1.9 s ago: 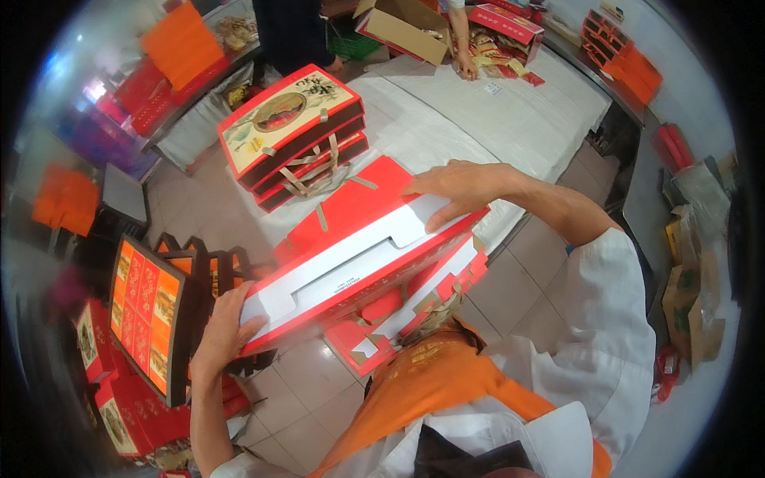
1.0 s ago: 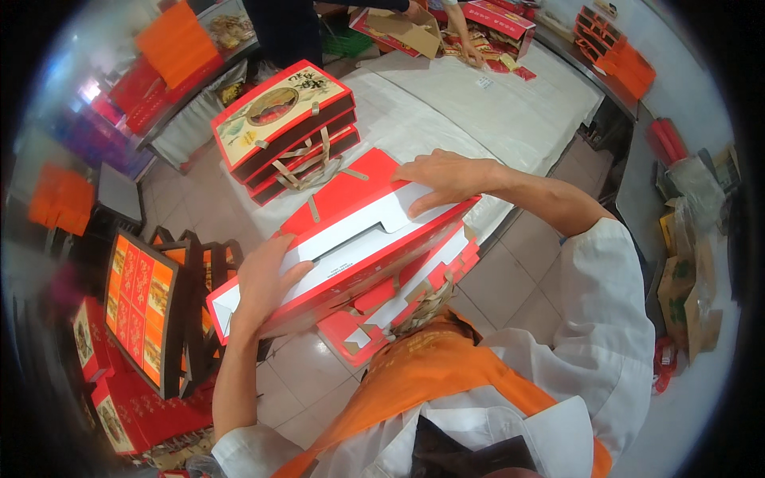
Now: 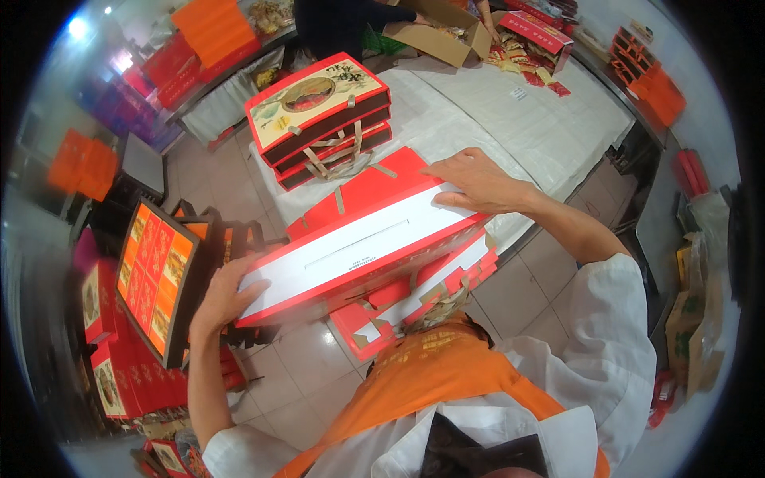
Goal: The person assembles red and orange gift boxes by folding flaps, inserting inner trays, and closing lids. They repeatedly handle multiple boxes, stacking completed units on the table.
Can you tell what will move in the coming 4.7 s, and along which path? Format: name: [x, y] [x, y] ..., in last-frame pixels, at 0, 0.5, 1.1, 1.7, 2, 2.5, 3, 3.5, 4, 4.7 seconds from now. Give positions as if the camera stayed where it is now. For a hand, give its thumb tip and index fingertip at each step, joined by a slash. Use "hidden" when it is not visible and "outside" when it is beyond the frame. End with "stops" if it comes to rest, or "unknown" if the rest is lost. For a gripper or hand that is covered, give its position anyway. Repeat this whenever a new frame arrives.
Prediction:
red gift box sleeve with ribbon handles: [359, 263] [373, 261] [328, 156] [373, 236] [373, 232] [372, 240] stops
left hand: [269, 283]/[262, 257] [228, 302]/[258, 307] [236, 327]/[239, 295] [273, 292]/[253, 269] [355, 264]/[339, 266] [339, 243]/[342, 249] [375, 269]/[353, 266] [361, 273]/[339, 273] [328, 228]/[315, 214] [356, 237]/[346, 208]
right hand: [438, 202]/[426, 173] [489, 192]/[479, 199] [498, 199]/[492, 159] [482, 201]/[466, 177] [476, 196]/[475, 179] [417, 223]/[412, 208] [412, 246]/[426, 227] [384, 262]/[400, 242] stops

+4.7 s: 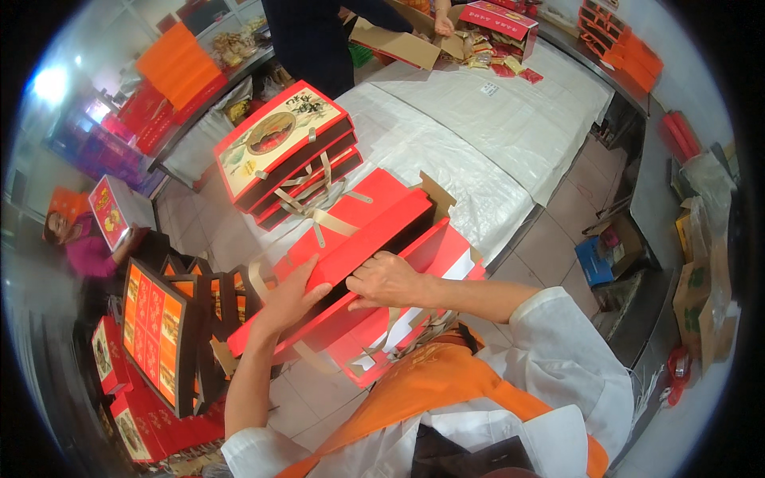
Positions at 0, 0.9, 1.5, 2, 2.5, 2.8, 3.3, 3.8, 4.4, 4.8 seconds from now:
red gift box sleeve with ribbon handles: [341, 284] [350, 278] [355, 278] [353, 274] [350, 273] [340, 283] [326, 292] [321, 291] [319, 290] [325, 284]
left hand: [324, 285]/[313, 256] [333, 265]/[318, 268] [338, 265]/[322, 266] [337, 262]/[323, 262] [334, 262]/[321, 261] [329, 264]/[318, 262] [197, 353]/[202, 346] [240, 343]/[226, 322] [232, 340]/[229, 338] [245, 349]/[219, 334]
right hand: [354, 307]/[366, 288] [420, 188]/[404, 182] [430, 205]/[419, 190] [421, 210]/[417, 196] [426, 210]/[405, 186] [347, 254]/[344, 243] [333, 272]/[331, 254] [328, 273]/[329, 255] [324, 274]/[323, 256] [329, 269]/[326, 255]

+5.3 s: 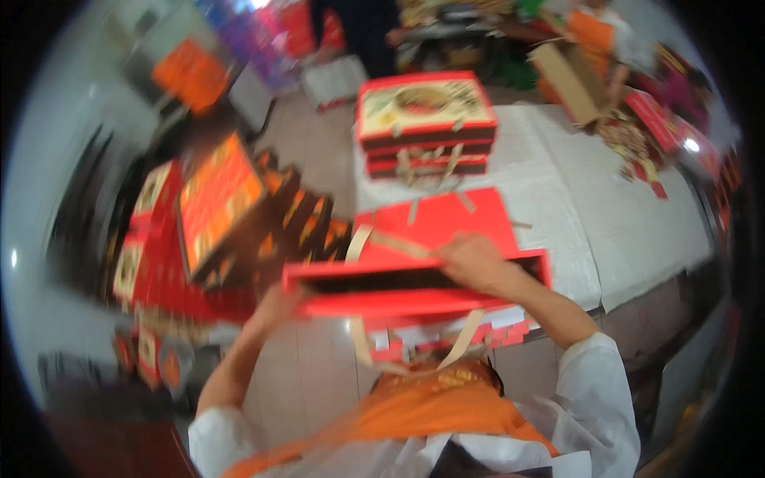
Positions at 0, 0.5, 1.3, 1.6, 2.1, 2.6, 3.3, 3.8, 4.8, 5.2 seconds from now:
red gift box sleeve with ribbon handles: [412, 287] [431, 270] [385, 186] [385, 186] [385, 186] [385, 186] [355, 229] [360, 231] [372, 237] [373, 249]
brown tray of red and orange packs: [221, 206] [221, 206] [218, 216] [291, 228] [363, 255] [367, 254] [413, 328] [419, 396] [399, 363] [391, 358]
left hand: [302, 292]/[309, 290] [339, 337]/[331, 321] [187, 250]/[199, 244] [280, 307]/[273, 296] [317, 323]/[310, 305] [286, 271]/[291, 276] [314, 290]/[318, 272] [339, 287]/[357, 275] [334, 282]/[334, 306] [306, 319]/[302, 299]
right hand: [448, 266]/[443, 257] [460, 318]/[455, 307] [292, 185]/[310, 177] [367, 267]/[381, 252] [429, 279]/[435, 268] [448, 343]/[436, 322] [406, 399]/[410, 387] [404, 461]/[408, 448] [398, 418]/[393, 406] [427, 428]/[423, 426]

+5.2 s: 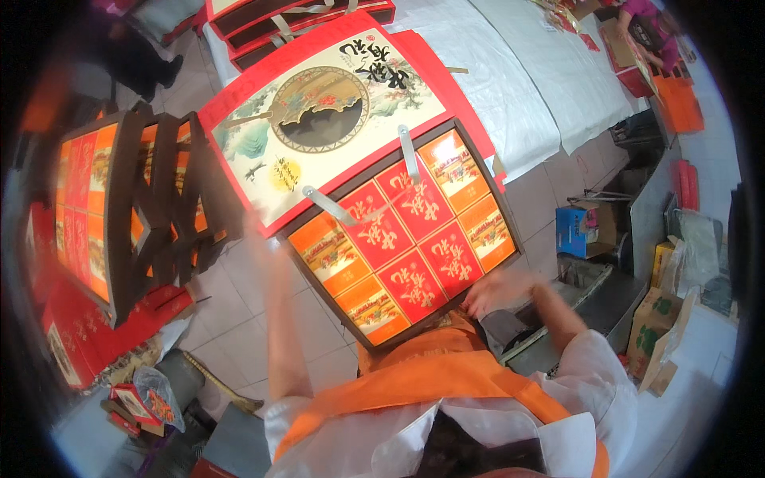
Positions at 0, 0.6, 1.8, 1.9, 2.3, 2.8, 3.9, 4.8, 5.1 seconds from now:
red gift box sleeve with ribbon handles: [325, 119] [322, 122] [327, 127] [326, 127] [324, 127] [326, 124] [356, 213] [337, 196] [348, 219]
brown tray of red and orange packs: [400, 233] [398, 229] [390, 234] [390, 234] [388, 231] [384, 233] hidden [330, 212] hidden
left hand: [281, 230]/[265, 208] [244, 222]/[258, 215] [246, 230]/[248, 217] [246, 233]/[248, 219] [250, 236]/[249, 225] [247, 231]/[243, 220] [266, 277]/[281, 260] [176, 250]/[197, 230] [221, 296]/[241, 283]
right hand: [479, 295]/[468, 297] [420, 101]/[419, 105] [445, 128]/[441, 125] [441, 122]/[438, 122] [428, 113]/[431, 110] [432, 116]/[434, 106] [465, 201]/[457, 192] [536, 121]/[495, 136] [500, 195]/[475, 204]

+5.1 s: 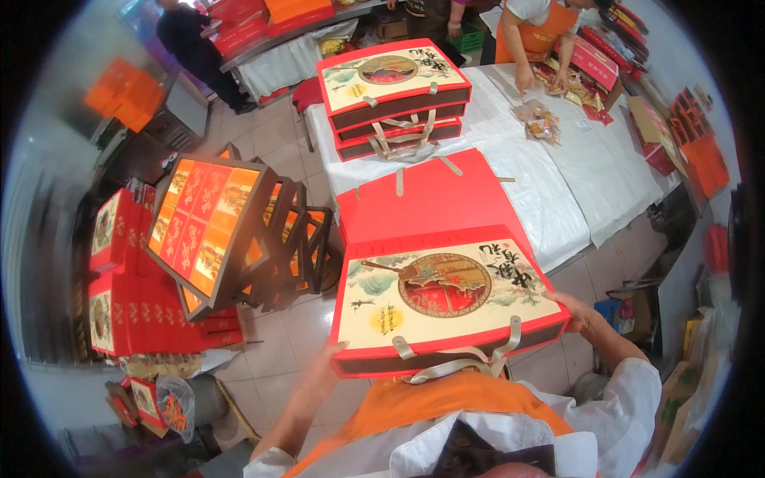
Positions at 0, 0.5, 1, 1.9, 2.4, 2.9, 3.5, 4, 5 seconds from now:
red gift box sleeve with ribbon handles: [445, 299] [422, 111] [384, 72] [391, 69] stops
red gift box sleeve with ribbon handles: [424, 209] [424, 209] [424, 209] [424, 209] [424, 209] [437, 233] [443, 223] [443, 233] [453, 227]
left hand: [339, 338]/[350, 332] [305, 180]/[296, 162] [317, 105]/[314, 106] [355, 327]/[343, 323] [409, 314]/[390, 311] [385, 309]/[381, 312] [368, 266]/[350, 239] [316, 247]/[315, 253] [393, 261]/[361, 244]
right hand: [545, 291]/[527, 296] [553, 130]/[537, 129] [464, 70]/[461, 76] [460, 288]/[465, 266] [444, 303]/[448, 275] [511, 251]/[525, 237] [536, 231]/[531, 230] [569, 181]/[569, 174] [580, 226]/[559, 181]

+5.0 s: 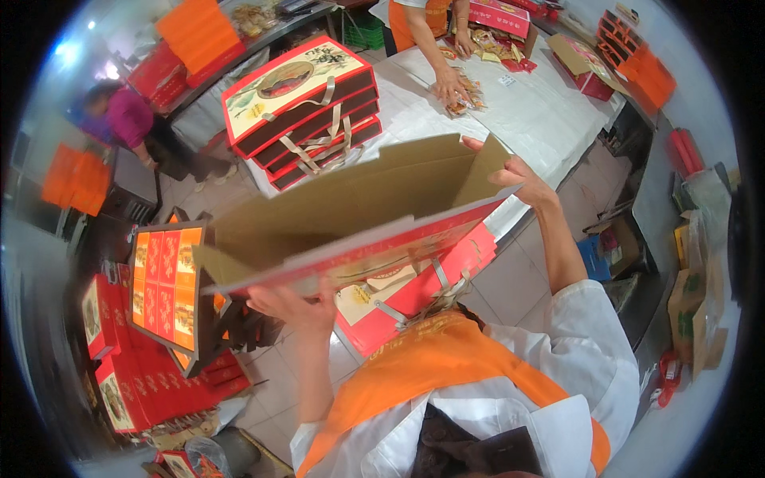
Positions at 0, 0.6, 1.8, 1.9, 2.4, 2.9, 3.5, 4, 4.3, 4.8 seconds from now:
red gift box sleeve with ribbon handles: [365, 227] [365, 231] [359, 240] [357, 243] [356, 248] [366, 252] [361, 246] [365, 252] [364, 268] [324, 175]
left hand: [315, 276]/[274, 271] [357, 220]/[340, 237] [227, 272]/[214, 251] [219, 273]/[215, 260] [244, 284]/[232, 258] [265, 306]/[258, 279] [272, 286]/[259, 253] [261, 287]/[242, 257] [243, 294]/[238, 283] [222, 331]/[231, 298]
right hand: [498, 183]/[465, 146] [481, 161]/[460, 138] [467, 190]/[455, 130] [467, 190]/[454, 131] [470, 191]/[455, 153] [464, 206]/[449, 181] [450, 197]/[428, 170] [474, 183]/[461, 154] [490, 173]/[477, 178] [543, 179]/[509, 167]

